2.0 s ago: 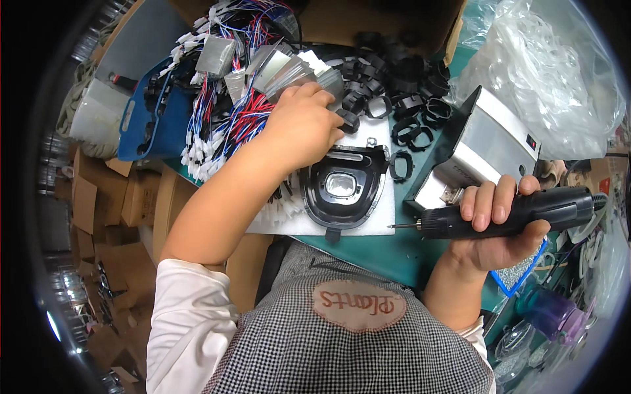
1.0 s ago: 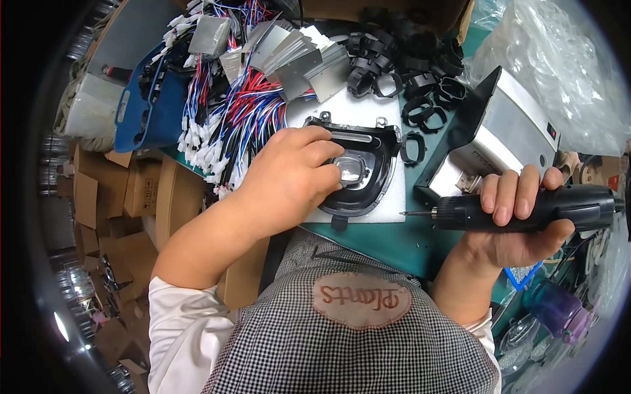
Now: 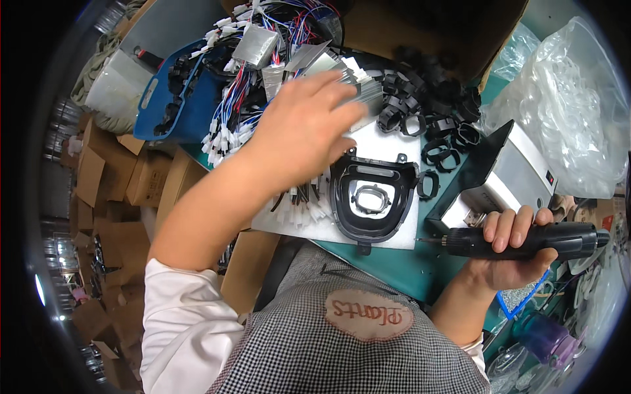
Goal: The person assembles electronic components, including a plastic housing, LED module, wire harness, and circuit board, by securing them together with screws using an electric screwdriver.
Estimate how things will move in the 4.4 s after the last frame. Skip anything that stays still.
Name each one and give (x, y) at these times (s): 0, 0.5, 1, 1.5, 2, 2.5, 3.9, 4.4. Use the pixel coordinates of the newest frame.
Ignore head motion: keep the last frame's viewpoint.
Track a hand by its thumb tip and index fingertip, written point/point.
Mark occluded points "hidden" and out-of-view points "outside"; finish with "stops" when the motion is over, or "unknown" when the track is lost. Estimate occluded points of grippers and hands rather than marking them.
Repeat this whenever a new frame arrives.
black electric screwdriver: (521, 241) (523, 240) (522, 241) (525, 244) (520, 248) (513, 253) (445, 212) (463, 213)
LED circuit board with wires: hidden (302, 57) (314, 56) (173, 8) (318, 164) (365, 197) (383, 198) (385, 198)
left hand: (346, 146)/(366, 117) (274, 87)/(319, 37) (299, 83)/(335, 44) (183, 15)/outside (312, 228)/(339, 127) (364, 233)/(373, 171) (386, 226)/(385, 174) (386, 226)/(386, 172)

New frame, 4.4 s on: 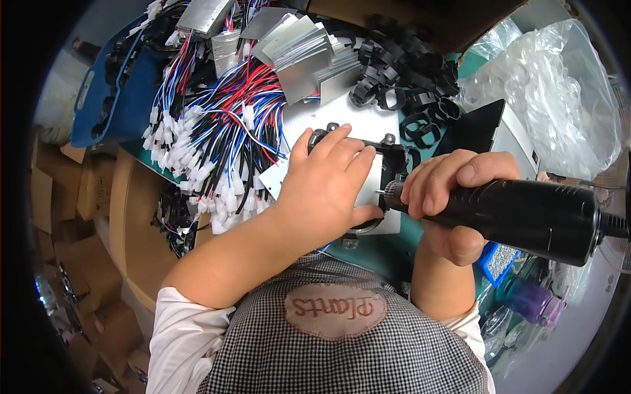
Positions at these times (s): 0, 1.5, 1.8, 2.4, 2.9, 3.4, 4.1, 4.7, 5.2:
black electric screwdriver: (498, 213) (540, 264) (528, 270) (485, 223) (440, 272) (463, 216) (537, 285) (495, 237) (393, 214)
black plastic lamp housing: (365, 183) (374, 197) (372, 196) (377, 193) (378, 191) (378, 188) (175, 10) (84, 144) (79, 198)
LED circuit board with wires: (275, 178) (275, 178) hidden hidden hidden hidden (187, 108) (208, 230) (191, 201)
left hand: (370, 212)/(369, 153) (360, 218)/(389, 162) (347, 211)/(372, 152) (356, 212)/(371, 153) (356, 209)/(370, 154) (359, 212)/(373, 160) (112, 59)/(111, 22) (67, 198)/(73, 144) (79, 232)/(85, 185)
right hand: (439, 256)/(469, 173) (551, 286)/(555, 235) (547, 318)/(559, 243) (484, 279)/(485, 175) (366, 316)/(401, 219) (423, 260)/(440, 169) (571, 333)/(583, 265) (530, 257)/(506, 193) (363, 252)/(362, 194)

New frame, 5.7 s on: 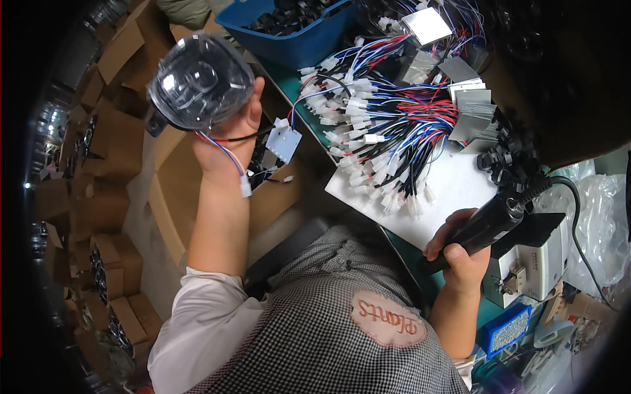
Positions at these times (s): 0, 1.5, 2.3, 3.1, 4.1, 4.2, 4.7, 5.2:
black electric screwdriver: (477, 231) (506, 230) (527, 279) (523, 279) (559, 327) (558, 335) (550, 349) (553, 342)
black plastic lamp housing: (201, 83) (250, 156) hidden hidden hidden hidden hidden hidden
LED circuit board with wires: (283, 143) (375, 187) stops
black plastic lamp housing: hidden hidden hidden (524, 70) (485, 219) (485, 227) (491, 231) (491, 231)
left hand: (186, 100)/(224, 69) (208, 153)/(221, 152) (535, 113)/(536, 98) (512, 65)/(518, 60) (486, 238)/(494, 221) (494, 239)/(494, 222) (605, 217)/(607, 212) (596, 198)/(600, 187)
right hand: (450, 250)/(452, 216) (502, 262)/(479, 198) (493, 275)/(523, 255) (502, 275)/(516, 261) (539, 344)/(563, 312) (539, 352)/(562, 322) (535, 361)/(557, 337) (537, 343)/(561, 330)

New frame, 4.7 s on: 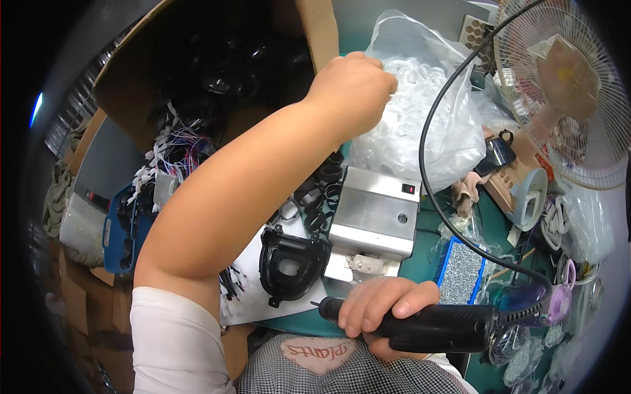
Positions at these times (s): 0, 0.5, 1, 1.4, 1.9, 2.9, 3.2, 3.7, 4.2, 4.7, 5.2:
black electric screwdriver: (414, 323) (415, 311) (392, 308) (401, 302) (404, 298) (375, 292) (370, 289) (369, 284) (373, 282) (366, 282) (362, 280)
clear plastic lens: hidden hidden hidden (402, 122) (360, 110) (294, 268) (295, 266) (289, 265) stops
black plastic retaining ring: hidden hidden hidden hidden hidden (285, 210) (285, 210) (285, 210) (288, 196) (287, 268) (291, 265)
left hand: (389, 96)/(387, 87) (369, 99)/(359, 87) (365, 95)/(362, 85) (397, 134)/(397, 118) (345, 88)/(364, 93) (290, 262)/(282, 261) (291, 274)/(289, 266) (282, 246)/(281, 230) (288, 205)/(283, 184) (276, 283)/(277, 276) (282, 276)/(282, 271)
right hand: (395, 355)/(404, 308) (371, 337)/(402, 294) (353, 328)/(381, 285) (357, 324)/(384, 279) (367, 319)/(397, 274) (378, 309)/(406, 248) (374, 308)/(402, 247) (369, 301)/(396, 243) (367, 299)/(396, 243) (363, 299)/(389, 240) (362, 296)/(387, 237)

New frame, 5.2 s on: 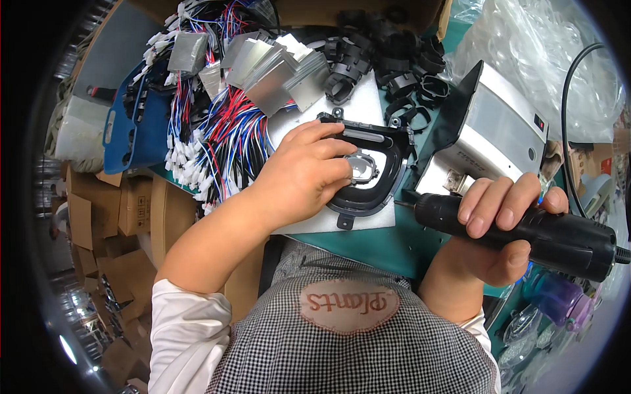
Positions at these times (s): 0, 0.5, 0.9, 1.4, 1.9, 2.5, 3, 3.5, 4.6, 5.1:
black electric screwdriver: (518, 231) (510, 233) (510, 223) (509, 225) (523, 235) (556, 285) (547, 265) (517, 255) (481, 198) (455, 179)
LED circuit board with wires: hidden hidden hidden (277, 58) hidden (252, 172) (279, 195) (351, 168) (366, 165) (366, 167)
left hand: (342, 180)/(346, 175) (331, 174)/(342, 148) (263, 105)/(290, 70) (268, 71)/(265, 38) unknown
right hand: (519, 259)/(561, 185) (517, 256)/(553, 192) (511, 238)/(542, 178) (512, 221)/(541, 185) (523, 244)/(551, 187) (556, 324)/(597, 250) (542, 287)/(578, 215) (526, 321)/(575, 190) (477, 238)/(524, 123) (387, 197)/(441, 98)

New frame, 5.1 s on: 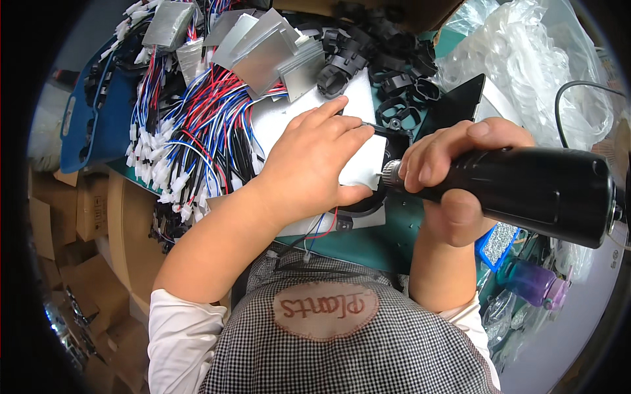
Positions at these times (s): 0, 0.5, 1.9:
black electric screwdriver: (505, 187) (540, 239) (497, 275)
black plastic lamp housing: (365, 169) (365, 186) (360, 192)
LED circuit board with wires: (362, 164) (361, 175) (354, 179)
left hand: (355, 184)/(369, 132) (357, 198)/(363, 142) (343, 209)/(355, 147)
right hand: (450, 202)/(486, 113) (551, 258)/(576, 183) (488, 298)/(512, 248)

